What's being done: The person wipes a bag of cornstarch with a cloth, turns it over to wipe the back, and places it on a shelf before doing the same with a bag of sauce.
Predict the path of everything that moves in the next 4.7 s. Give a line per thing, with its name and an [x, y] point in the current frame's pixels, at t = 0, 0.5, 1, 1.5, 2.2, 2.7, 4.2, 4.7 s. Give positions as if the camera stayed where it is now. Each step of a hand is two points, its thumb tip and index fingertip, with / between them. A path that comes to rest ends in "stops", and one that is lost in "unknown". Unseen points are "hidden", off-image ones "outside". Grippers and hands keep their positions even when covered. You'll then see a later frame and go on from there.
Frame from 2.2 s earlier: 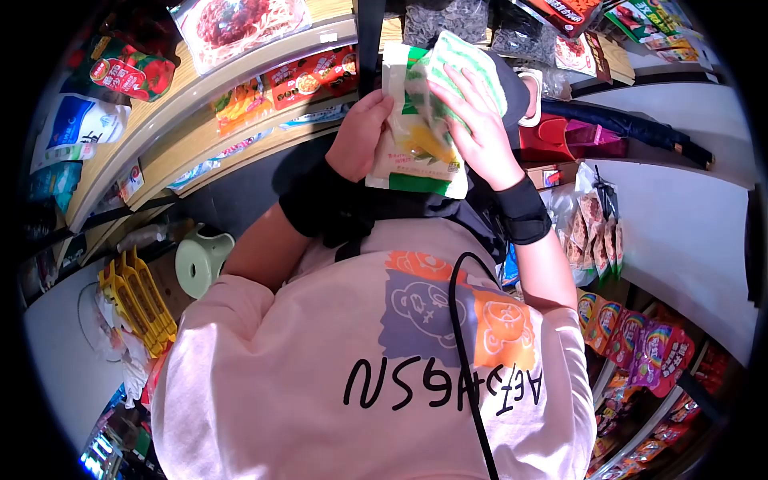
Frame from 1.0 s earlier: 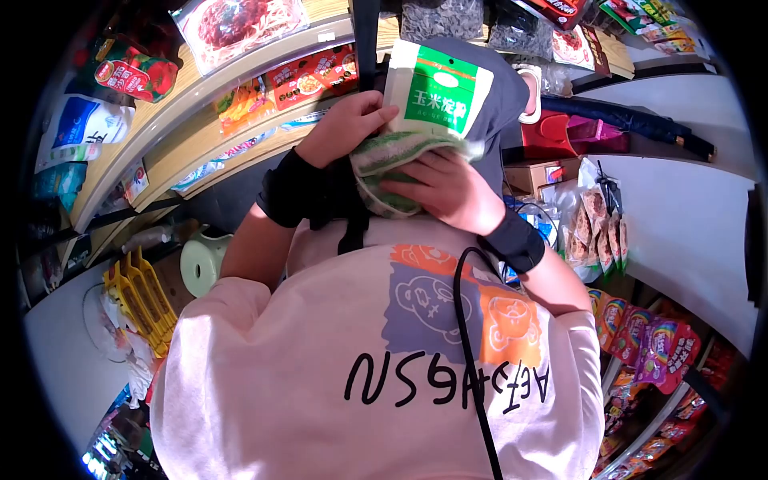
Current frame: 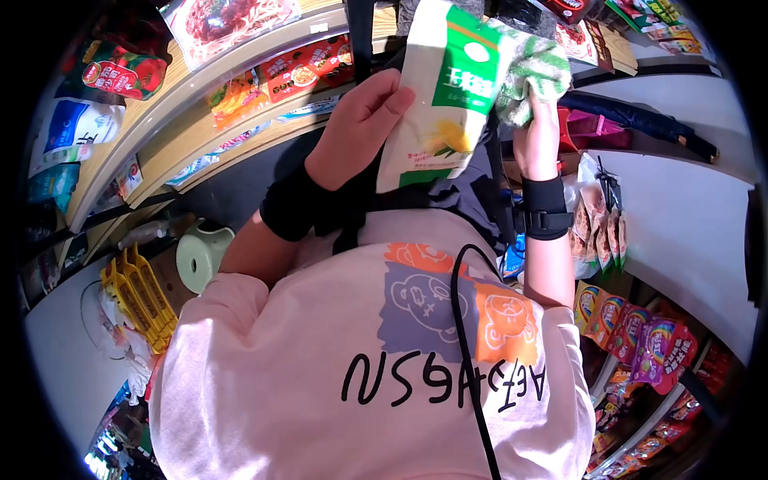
green and white cornstarch bag: [444, 98] [519, 104] [412, 55] [395, 122] [389, 108] [391, 120] [720, 178] hidden
green and white striped cloth: [532, 74] [571, 132] [389, 131] [457, 97] [427, 96] [480, 142] [430, 97] [430, 97]
left hand: [410, 93]/[404, 105] [426, 65]/[428, 49] [386, 87]/[432, 81] [441, 153]/[457, 112] [412, 103]/[449, 95] [370, 87]/[444, 62] [640, 153]/[646, 111] unknown
right hand: [536, 88]/[530, 68] [522, 127]/[521, 104] [435, 202]/[380, 179] [490, 166]/[453, 117] [433, 175]/[398, 141] [484, 212]/[465, 189] [593, 209]/[627, 168] [725, 235]/[727, 197]

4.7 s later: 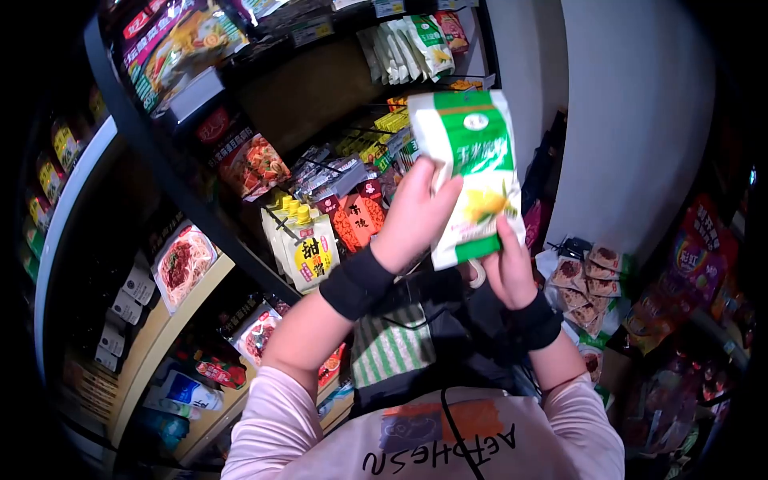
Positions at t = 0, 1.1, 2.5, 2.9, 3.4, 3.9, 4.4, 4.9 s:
green and white cornstarch bag: [472, 178] [439, 31] [427, 36] [425, 50] hidden hidden hidden hidden
green and white cornstarch bag: hidden hidden hidden hidden [590, 407] [590, 407] [588, 408] [558, 332]
left hand: [460, 180]/[454, 168] [438, 52]/[426, 41] [433, 62]/[433, 65] outside/[441, 3] [407, 328]/[410, 308] [411, 339]/[413, 321] [411, 342]/[414, 322] [403, 343]/[409, 319]
right hand: [501, 219]/[484, 203] [459, 48]/[450, 47] [427, 62]/[429, 53] [522, 141]/[511, 127] [603, 402]/[600, 398] [585, 419]/[588, 426] [590, 411]/[586, 412] [567, 348]/[563, 343]

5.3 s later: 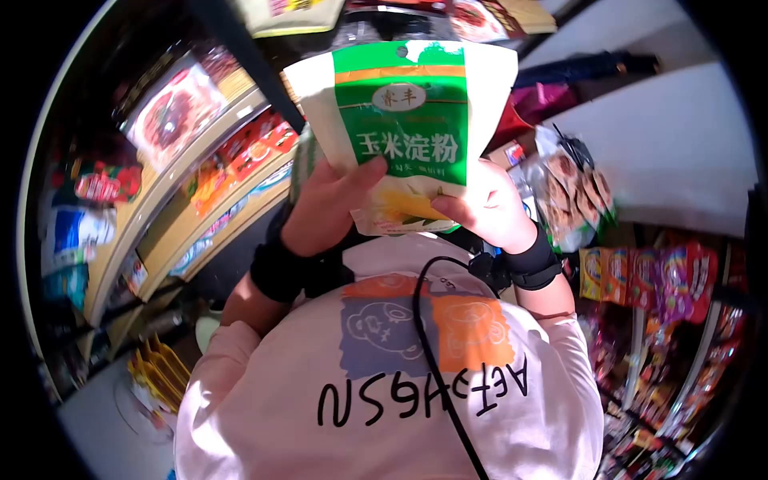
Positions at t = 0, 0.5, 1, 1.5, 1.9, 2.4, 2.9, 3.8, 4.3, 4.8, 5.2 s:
green and white cornstarch bag: [403, 142] [345, 134] [359, 141] [345, 137] [341, 146] [347, 154] [330, 139] [267, 129] [329, 109] [339, 134] [340, 131]
green and white striped cloth: [305, 162] [305, 162] [305, 162] [305, 162] [305, 162] [305, 162] [305, 162] [389, 117] [324, 147] [424, 67] [317, 132]
left hand: [372, 160]/[384, 135] [330, 143]/[343, 130] [336, 137]/[359, 152] [327, 134]/[351, 137] [322, 131]/[341, 135] [327, 132]/[346, 138] [301, 129]/[332, 123] [244, 134]/[285, 116] [340, 159]/[355, 129] [322, 138]/[369, 137] [318, 142]/[354, 128]
right hand: [435, 203]/[426, 176] [408, 138]/[401, 135] [416, 125]/[405, 130] [395, 132]/[393, 120] [388, 142]/[385, 127] [405, 126]/[400, 120] [382, 158]/[376, 140] [380, 147]/[385, 137] [364, 204]/[347, 172] [445, 87]/[439, 79] [373, 165]/[339, 133]

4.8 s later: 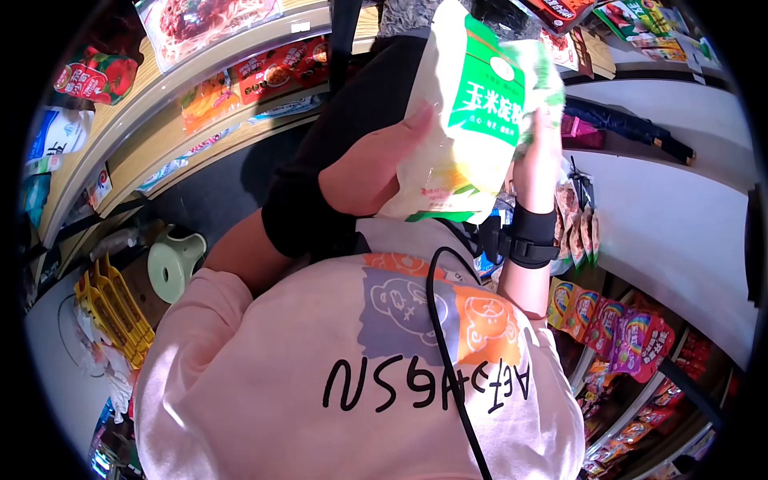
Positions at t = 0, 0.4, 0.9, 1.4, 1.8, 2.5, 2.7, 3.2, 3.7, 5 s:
green and white cornstarch bag: [468, 120] [453, 111] [429, 93] [477, 128] [485, 130] [492, 145] [490, 141] [492, 132] [432, 160] [414, 148]
green and white striped cloth: [540, 82] [423, 95] [444, 221] hidden hidden hidden [562, 160] [565, 173] [439, 131] [572, 144]
left hand: [421, 105]/[465, 126] [404, 104]/[443, 104] [377, 66]/[441, 82] [420, 97]/[464, 117] [429, 104]/[468, 125] [445, 125]/[476, 147] [432, 117]/[463, 140] [424, 92]/[434, 81] [404, 115]/[449, 102] [385, 109]/[429, 104]
right hand: [543, 108]/[533, 92] [459, 160]/[443, 108] [467, 244]/[455, 219] [534, 151]/[491, 125] [504, 158]/[496, 131] [548, 155]/[538, 128] [582, 159]/[566, 133] [528, 168]/[537, 141] [460, 168]/[460, 131] [648, 182]/[623, 137]

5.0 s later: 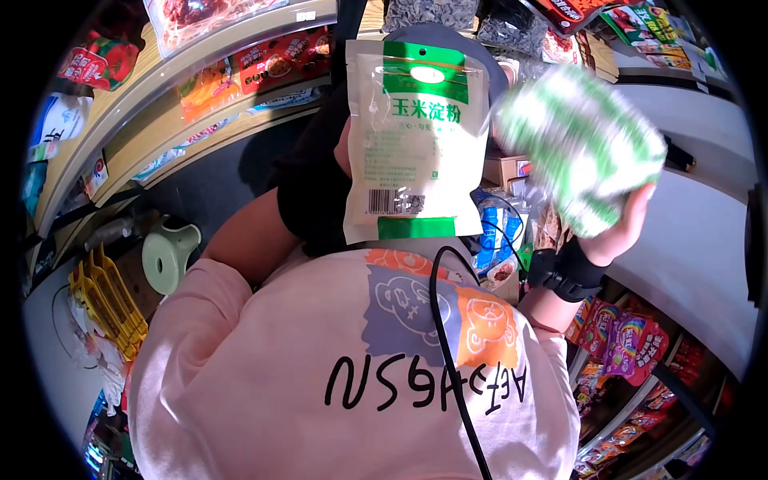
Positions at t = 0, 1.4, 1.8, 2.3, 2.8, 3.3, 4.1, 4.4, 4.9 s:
green and white cornstarch bag: [416, 142] [408, 116] [462, 93] hidden [723, 303] hidden hidden hidden hidden
green and white striped cloth: [578, 144] hidden hidden hidden [418, 108] stops
left hand: [388, 101]/[434, 98] [372, 87]/[417, 78] [406, 59]/[451, 48] unknown
right hand: [651, 186]/[627, 140] [505, 127]/[510, 88] [563, 183]/[589, 130] [584, 365]/[688, 284] [671, 277]/[681, 220] unknown

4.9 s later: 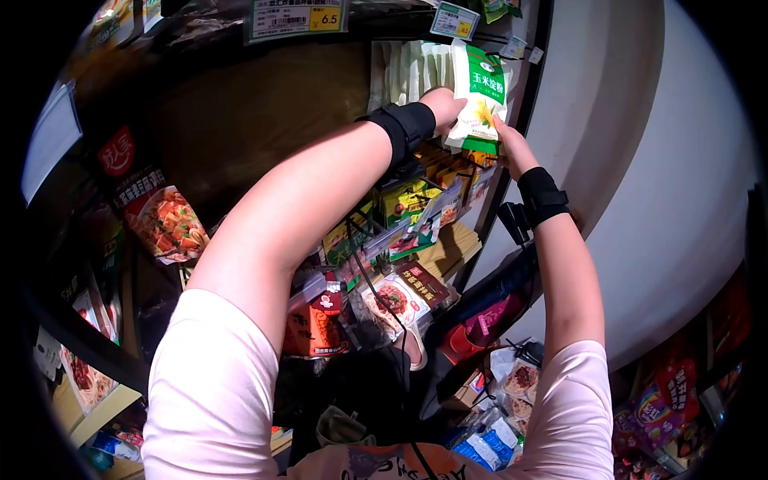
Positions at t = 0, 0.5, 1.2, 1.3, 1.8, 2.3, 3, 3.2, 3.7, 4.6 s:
green and white cornstarch bag: [480, 98] [481, 93] [496, 66] hidden hidden hidden hidden hidden hidden hidden
green and white striped cloth: [343, 427] [343, 427] [343, 427] [343, 427] [343, 427] [343, 427] [313, 442] [287, 429] [216, 427] [375, 440]
green-topped sauce bag: [523, 465] [523, 465] [523, 465] [523, 465] [523, 465] [525, 465] [532, 468] outside [383, 469] [302, 447]
left hand: [469, 103]/[460, 114] [462, 113]/[456, 131] [526, 88]/[529, 98] [577, 78]/[597, 86] [336, 479]/[344, 461] outside/[342, 471] [330, 472]/[325, 464] [293, 452]/[287, 439] [205, 471]/[202, 451] outside/[353, 473]
right hand: [495, 116]/[487, 134] [489, 112]/[509, 95] [505, 183]/[516, 147] [543, 229]/[560, 189] outside/[569, 475] [503, 476]/[515, 472] [541, 474]/[537, 475] outside [449, 475]/[432, 468] [366, 451]/[348, 450]

